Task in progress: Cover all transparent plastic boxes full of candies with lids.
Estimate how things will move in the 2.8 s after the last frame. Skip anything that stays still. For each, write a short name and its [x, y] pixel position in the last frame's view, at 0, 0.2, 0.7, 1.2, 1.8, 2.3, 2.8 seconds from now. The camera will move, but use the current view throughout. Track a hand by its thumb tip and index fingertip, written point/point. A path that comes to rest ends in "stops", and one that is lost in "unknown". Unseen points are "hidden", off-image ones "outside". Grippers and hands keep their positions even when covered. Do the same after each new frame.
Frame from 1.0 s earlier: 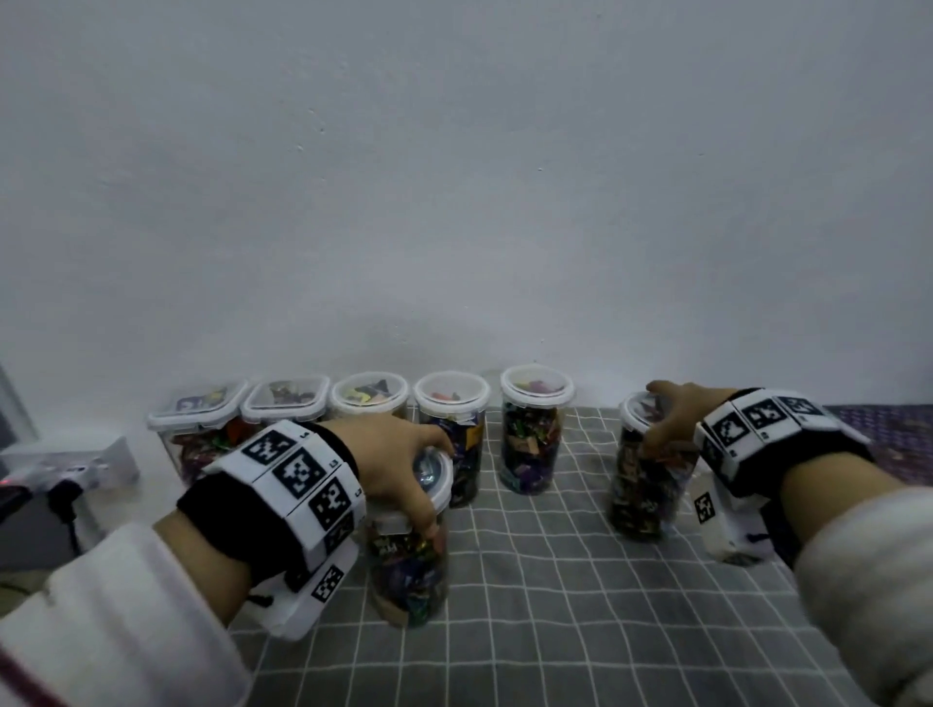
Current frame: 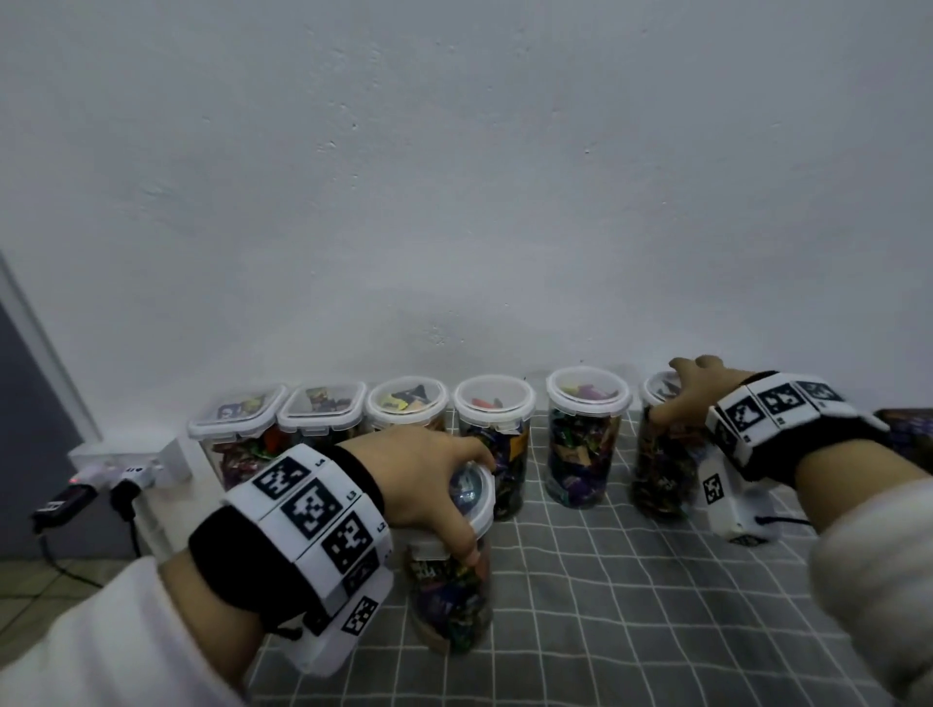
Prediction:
round clear candy jar with white lid: [450, 566] [450, 563] [448, 566] [452, 565] [483, 575] [733, 530] [774, 467]
round clear candy jar with white lid: [669, 449] [646, 465] [658, 457] [670, 449] [704, 423] [704, 423] [682, 451]
left hand: [479, 551]/[500, 459] [478, 552]/[500, 459] [477, 548]/[500, 457] [479, 552]/[503, 459] [529, 554]/[536, 465] [783, 443]/[749, 376] [689, 438]/[704, 382]
right hand: [642, 420]/[672, 370] [570, 419]/[600, 347] [555, 416]/[571, 366] [650, 427]/[658, 370] [616, 511]/[619, 444] [699, 552]/[721, 451] [749, 473]/[800, 435]

